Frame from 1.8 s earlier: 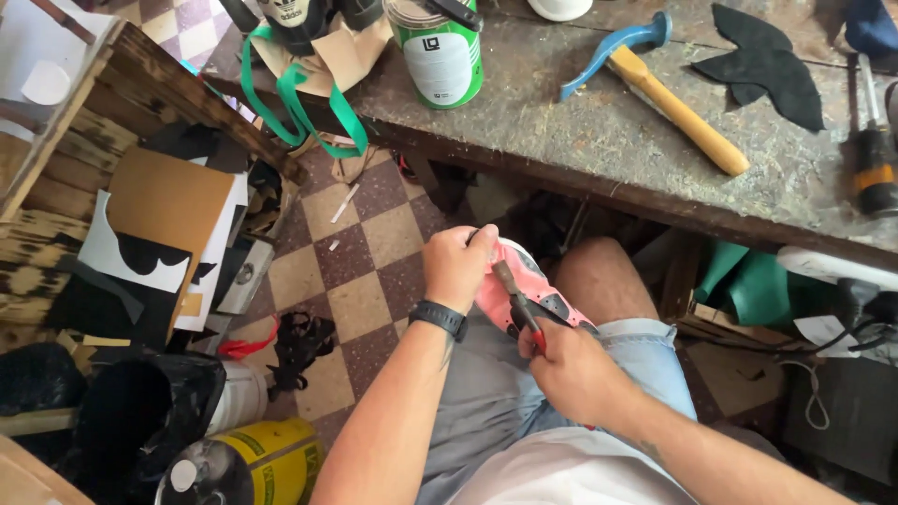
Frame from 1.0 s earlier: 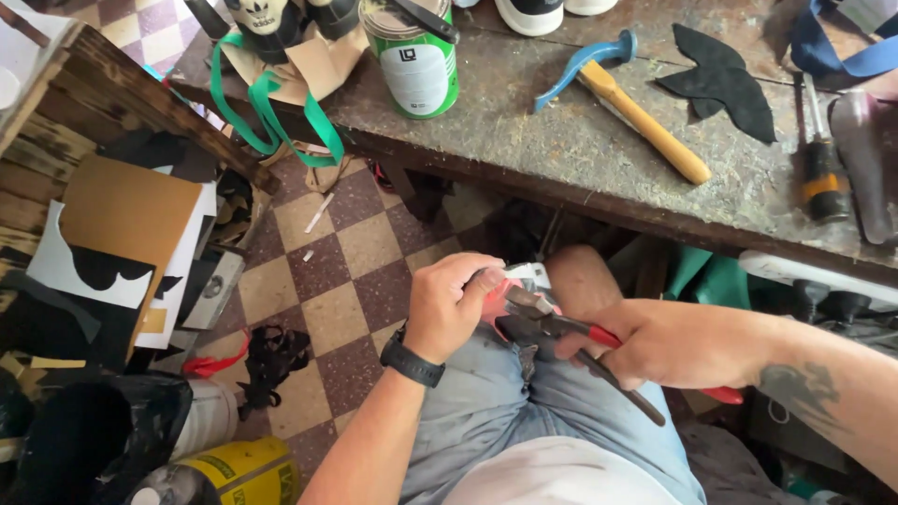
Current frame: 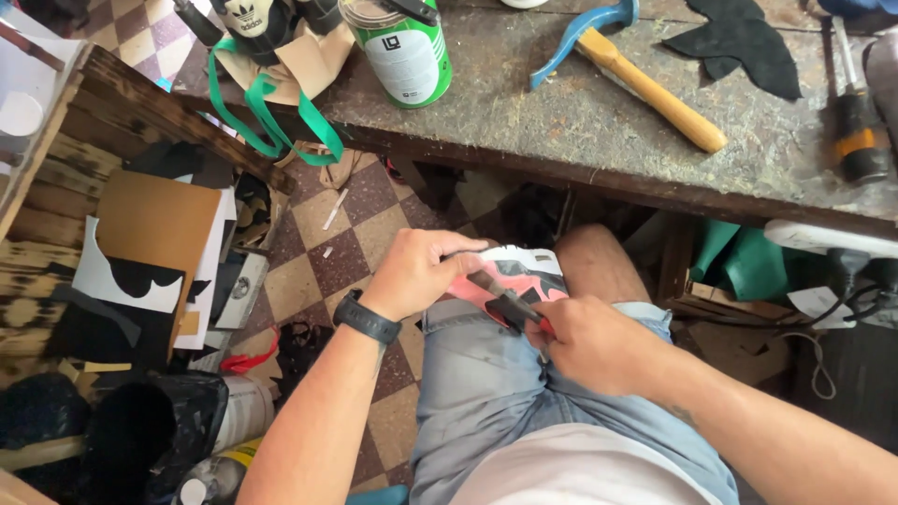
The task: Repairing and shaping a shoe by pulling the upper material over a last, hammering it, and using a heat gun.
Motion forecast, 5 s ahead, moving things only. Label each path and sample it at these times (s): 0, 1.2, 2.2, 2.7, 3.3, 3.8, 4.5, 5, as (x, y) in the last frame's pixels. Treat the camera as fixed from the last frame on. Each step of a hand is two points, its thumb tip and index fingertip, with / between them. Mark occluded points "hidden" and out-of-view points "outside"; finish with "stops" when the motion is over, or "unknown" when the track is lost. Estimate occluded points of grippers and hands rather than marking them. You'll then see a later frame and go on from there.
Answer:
pink, black and white sneaker: (515, 279) (506, 289) (510, 275) (516, 269) (508, 275) (512, 280) (526, 298) (544, 315)
red-handled lasting pliers: (533, 318) (599, 300) (536, 307) (510, 299) (510, 311) (497, 312) (615, 328) (644, 354)
left hand: (486, 253)/(490, 237) (493, 231)/(471, 264) (486, 240)/(491, 233) (482, 209)/(478, 212) (483, 238)/(486, 232) (485, 226)/(480, 234) (513, 247)/(520, 260) (558, 269)/(554, 283)
right hand: (551, 345)/(543, 346) (632, 338)/(567, 335) (542, 339)/(532, 345) (511, 332)/(504, 338) (514, 339)/(514, 339) (503, 341)/(508, 336) (644, 375)/(563, 357) (675, 402)/(610, 391)

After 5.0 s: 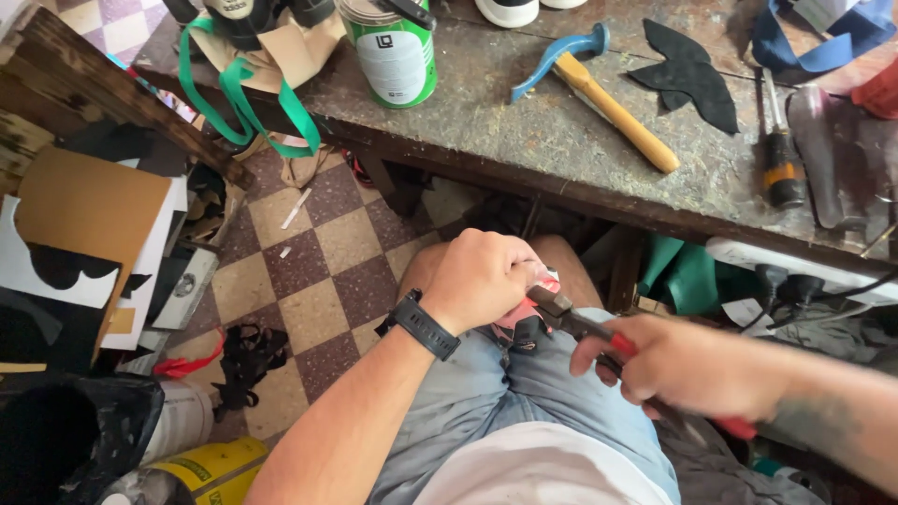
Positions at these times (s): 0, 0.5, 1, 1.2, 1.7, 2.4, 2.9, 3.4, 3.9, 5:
pink, black and white sneaker: (523, 309) (492, 317) (462, 317) (462, 318) (469, 324) (474, 332) (525, 329) (547, 346) (462, 311) (469, 287)
red-handled lasting pliers: (615, 345) (530, 307) (483, 325) (476, 327) (491, 343) (527, 351) (678, 331) (696, 323) (481, 335) (537, 361)
left hand: (537, 266)/(532, 280) (492, 216)/(488, 230) (476, 221)/(443, 254) (470, 222)/(442, 255) (474, 223)/(444, 251) (487, 226)/(441, 270) (543, 254)/(515, 276) (597, 262)/(567, 289) (451, 210)/(441, 253) (454, 233)/(466, 237)
right hand: (642, 388)/(581, 381) (531, 351)/(502, 346) (482, 364)/(459, 361) (486, 359)/(476, 368) (505, 370)/(505, 377) (554, 384)/(533, 380) (703, 385)/(628, 346) (733, 364)/(669, 367) (488, 367)/(472, 368) (566, 402)/(494, 379)

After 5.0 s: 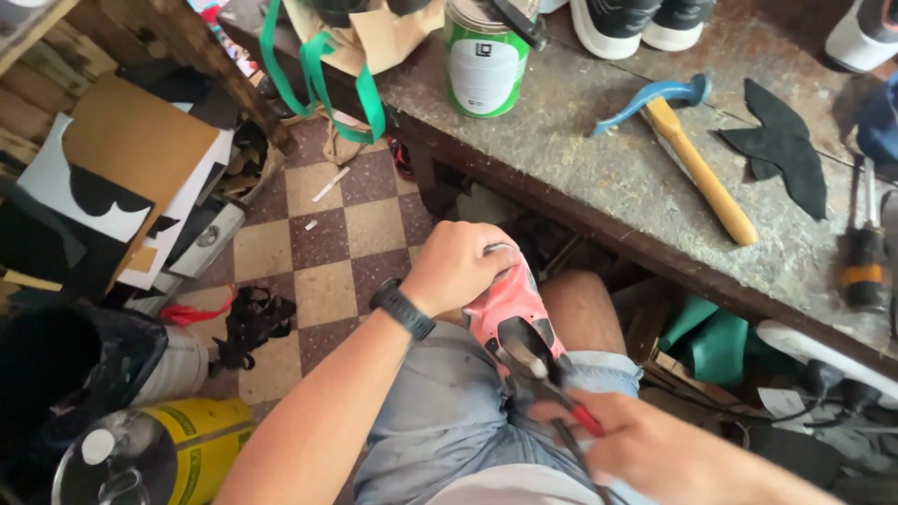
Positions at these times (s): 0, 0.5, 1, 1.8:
pink, black and white sneaker: (511, 316) (521, 342) (527, 321) (513, 315)
red-handled lasting pliers: (572, 414) (614, 403) (538, 366) (491, 361)
left hand: (508, 257)/(518, 263) (538, 319)/(540, 318) (501, 287)/(513, 275) (470, 199)/(451, 242)
right hand: (599, 468)/(521, 420) (652, 462)/(585, 442) (542, 399)/(525, 399) (504, 398)/(499, 400)

